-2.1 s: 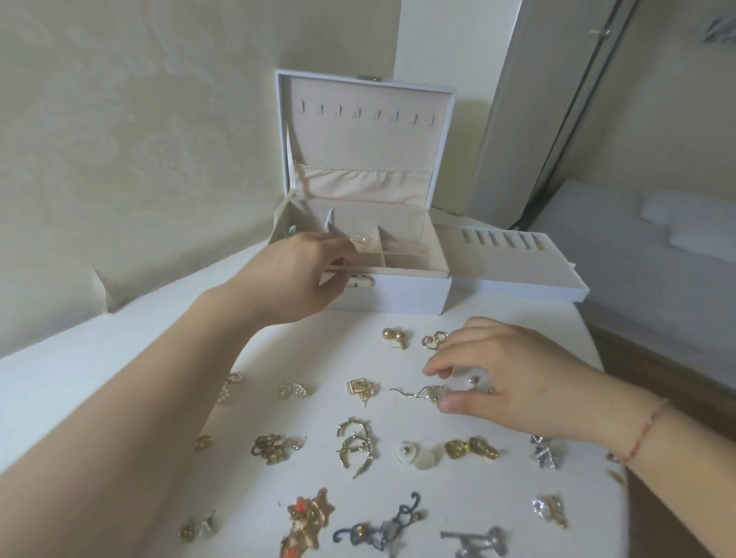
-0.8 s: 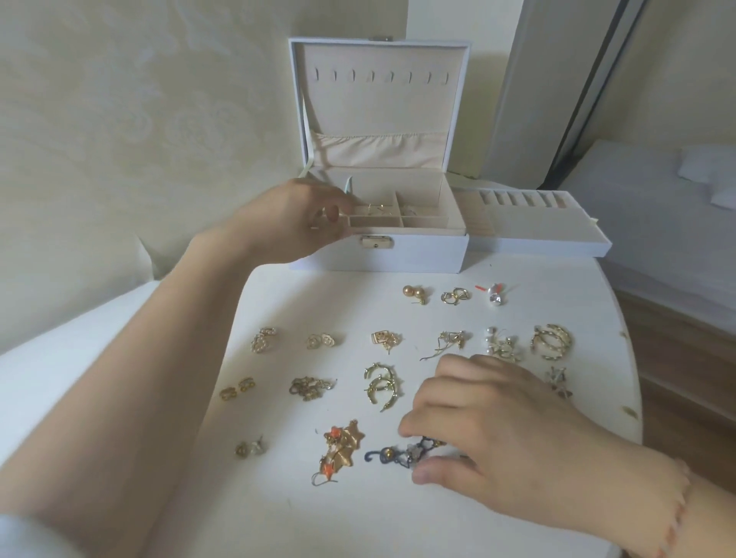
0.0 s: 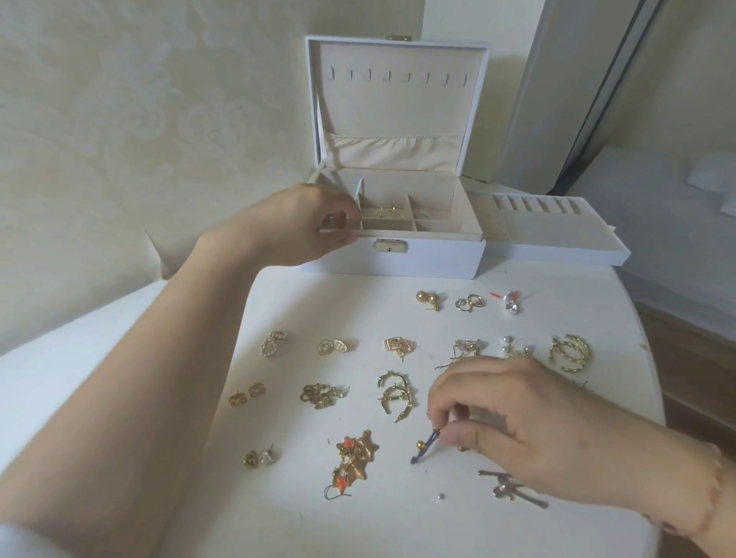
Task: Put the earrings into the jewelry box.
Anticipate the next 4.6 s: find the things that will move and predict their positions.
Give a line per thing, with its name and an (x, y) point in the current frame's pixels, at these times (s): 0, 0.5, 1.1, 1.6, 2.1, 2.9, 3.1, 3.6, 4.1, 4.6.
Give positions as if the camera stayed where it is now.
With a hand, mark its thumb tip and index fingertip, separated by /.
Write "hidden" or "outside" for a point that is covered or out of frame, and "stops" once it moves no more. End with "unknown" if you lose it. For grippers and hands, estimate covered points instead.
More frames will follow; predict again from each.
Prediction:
dark cat-shaped earrings: (427, 445) (442, 408) (406, 201) hidden hidden hidden hidden hidden hidden hidden
gold bamboo hoop earrings: (397, 396) (397, 396) (397, 396) (397, 396) (397, 396) (391, 394) (390, 399) (402, 305) (376, 223) (376, 234)
left hand: (355, 233)/(356, 226) (350, 234)/(351, 231) (320, 245)/(322, 218) (321, 243)/(311, 218) (321, 199)/(313, 208) (334, 215)/(326, 217) (336, 216)/(328, 216) (349, 230)/(343, 231) (327, 237)/(337, 235) (347, 237)/(344, 238)
right hand: (439, 428)/(445, 434) (453, 380)/(447, 392) (420, 183)/(409, 186) (330, 219)/(326, 218) (420, 140)/(405, 140) (407, 430)/(411, 410) (380, 398)/(363, 370) (388, 310)/(390, 315) (372, 234)/(373, 228) (459, 189)/(449, 182)

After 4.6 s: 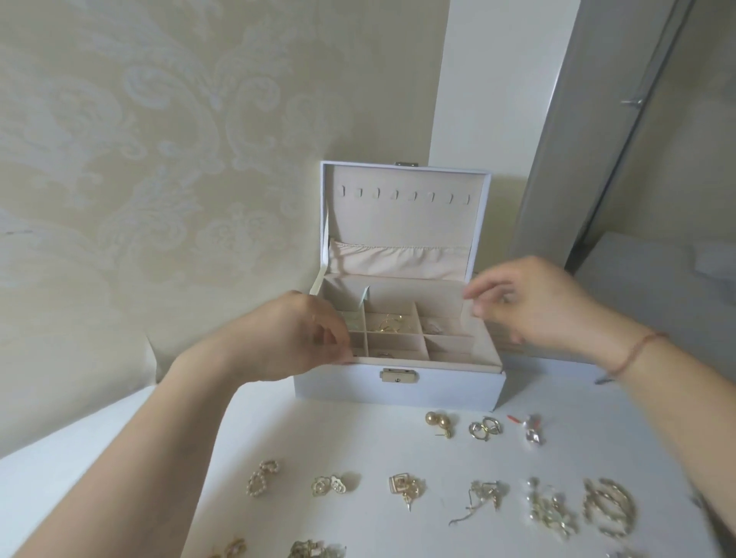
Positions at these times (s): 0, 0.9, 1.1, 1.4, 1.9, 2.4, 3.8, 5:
gold twisted hoop earrings: (608, 506) (615, 486) (613, 457) (447, 331) hidden hidden hidden hidden
pearl cluster earrings: (550, 509) (550, 509) (550, 509) (550, 509) (550, 509) (550, 509) (554, 502) (447, 358)
left hand: (355, 357)/(351, 354) (339, 315)/(328, 299) (368, 323)/(364, 315) (405, 366)/(392, 366) (402, 367)/(383, 359) (358, 364)/(346, 363) (375, 374)/(351, 374) (360, 371)/(363, 372)
right hand: (472, 307)/(462, 300) (598, 490)/(600, 479) (604, 457)/(606, 457) (444, 323)/(443, 322) (413, 358)/(399, 365) (453, 370)/(457, 374) (549, 512)/(545, 505) (439, 346)/(441, 351)

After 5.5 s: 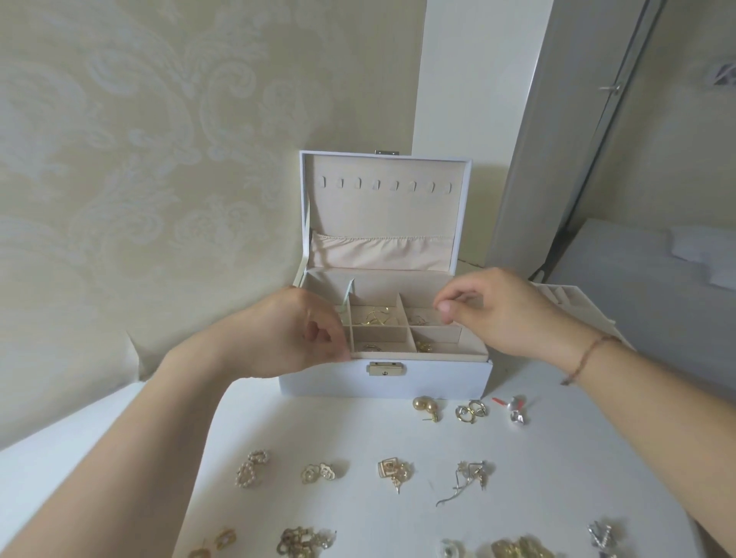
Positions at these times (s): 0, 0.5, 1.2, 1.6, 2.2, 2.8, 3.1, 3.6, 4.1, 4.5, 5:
white divided jewelry tray: (558, 308) (558, 308) (558, 308) (558, 308) (558, 308) (558, 308) (558, 308) (558, 308) (558, 308) (558, 308) (524, 315)
gold and orange star earrings: outside outside outside outside outside (425, 402) (456, 310) (454, 353) (458, 361) (459, 361) hidden
left hand: (348, 353)/(346, 356) (356, 364)/(343, 356) (356, 364)/(344, 355) (357, 362)/(346, 355) (356, 363)/(344, 356) (358, 367)/(346, 364) (357, 366)/(338, 363) (360, 377)/(339, 373) (391, 388)/(343, 369) (415, 399)/(388, 371) (403, 368)/(389, 349)
right hand: (440, 305)/(435, 315) (458, 384)/(443, 353) outside outside outside outside (454, 320)/(464, 314) (452, 346)/(456, 347) (456, 351)/(456, 359) (511, 313)/(511, 307) (539, 362)/(549, 314)

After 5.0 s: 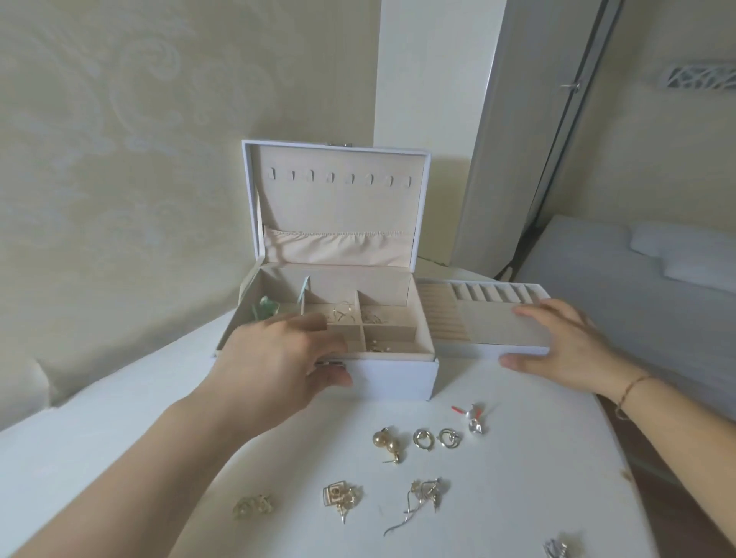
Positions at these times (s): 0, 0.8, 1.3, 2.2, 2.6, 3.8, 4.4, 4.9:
white jewelry box: (333, 275) (356, 250) stops
white divided jewelry tray: (486, 315) (507, 308) (561, 336) (409, 312) (394, 314) (391, 316) (390, 315) (385, 325)
left hand: (353, 380)/(339, 359) (314, 334)/(305, 333) (336, 326)/(329, 317) (396, 327)/(380, 300) (443, 339)/(431, 315) (164, 294)/(179, 305) (331, 360)/(332, 343) (374, 404)/(387, 393)
right hand: (501, 364)/(511, 313) (568, 300)/(568, 302) (640, 336)/(638, 327) (492, 302)/(484, 299) (485, 326)/(463, 319) (485, 323)/(470, 305) (502, 310)/(495, 307) (437, 472)/(412, 449)

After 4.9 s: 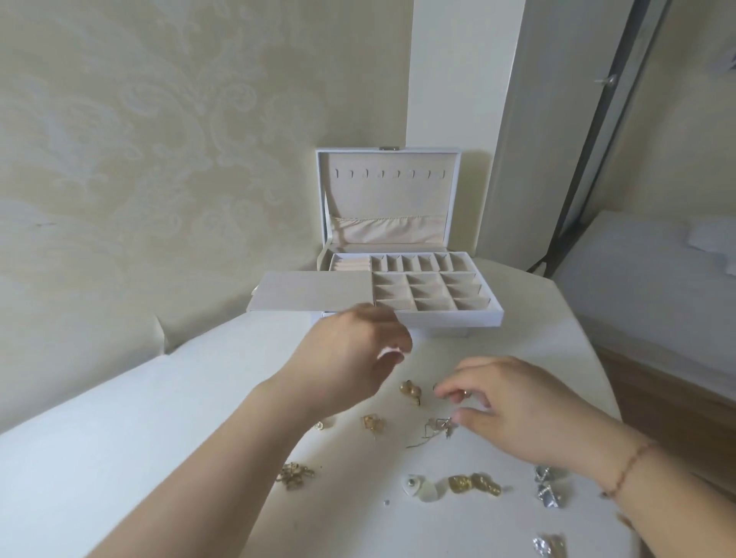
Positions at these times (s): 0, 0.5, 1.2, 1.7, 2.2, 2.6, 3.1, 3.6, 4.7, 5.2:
white divided jewelry tray: (406, 288) (412, 292) (447, 290) (398, 290) (393, 284) (397, 287) (395, 292) stops
silver dangling earrings: (437, 428) (437, 428) (437, 428) (437, 428) (437, 428) (437, 428) (437, 428) (458, 373) (380, 289) (380, 289)
left hand: (399, 354)/(409, 346) (383, 342)/(389, 324) (410, 346)/(420, 309) (378, 339)/(377, 324) (355, 317)/(365, 312) (357, 311)/(364, 295) (371, 330)/(363, 328) (372, 341)/(367, 342) (370, 337)/(365, 340) (369, 323)/(363, 326)
right hand: (448, 406)/(429, 390) (505, 294)/(506, 308) (538, 312)/(565, 339) (484, 315)/(509, 339) (473, 298)/(494, 327) (474, 280)/(482, 311) (437, 431)/(422, 404) (437, 379)/(439, 391) (442, 272)/(464, 248) (491, 297)/(466, 298)

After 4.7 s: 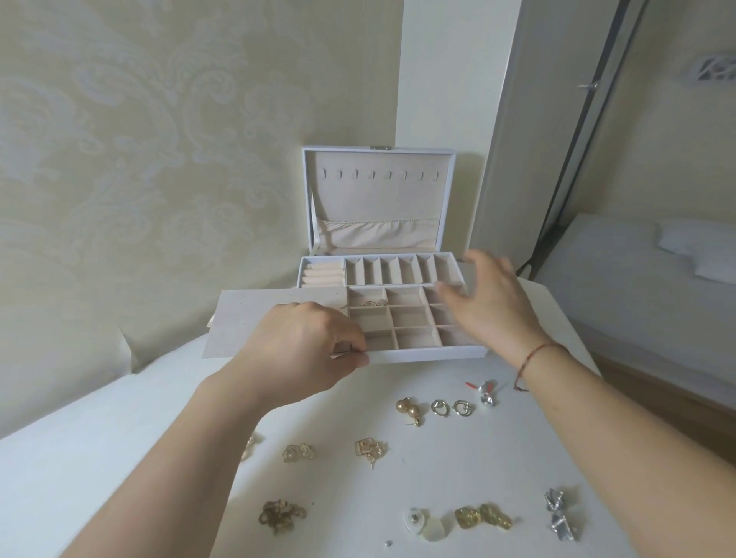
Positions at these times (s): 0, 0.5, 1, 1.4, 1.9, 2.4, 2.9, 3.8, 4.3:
white jewelry box: (377, 247) (377, 247) (381, 248) (420, 239) (417, 234) stops
white divided jewelry tray: (386, 306) (391, 305) (379, 313) (385, 316) (370, 335) (379, 346) (384, 354) (386, 362) (384, 361)
silver studs with red tips: (485, 392) (485, 392) (485, 392) (485, 392) (485, 392) hidden hidden (465, 450) (466, 445)
left hand: (365, 353)/(358, 356) (364, 338)/(357, 341) (376, 373)/(356, 365) (374, 380)/(358, 373) (364, 384)/(333, 374) (369, 391)/(343, 383) (383, 412)/(356, 394) (361, 372)/(367, 349) (355, 416)/(354, 343)
right hand: (439, 280)/(460, 254) (489, 306)/(464, 307) (459, 338)/(456, 327) (473, 305)/(476, 307) (476, 320)/(480, 307) (414, 428)/(391, 407) (432, 492)/(414, 486) (439, 439)/(427, 432) (445, 334)/(430, 326)

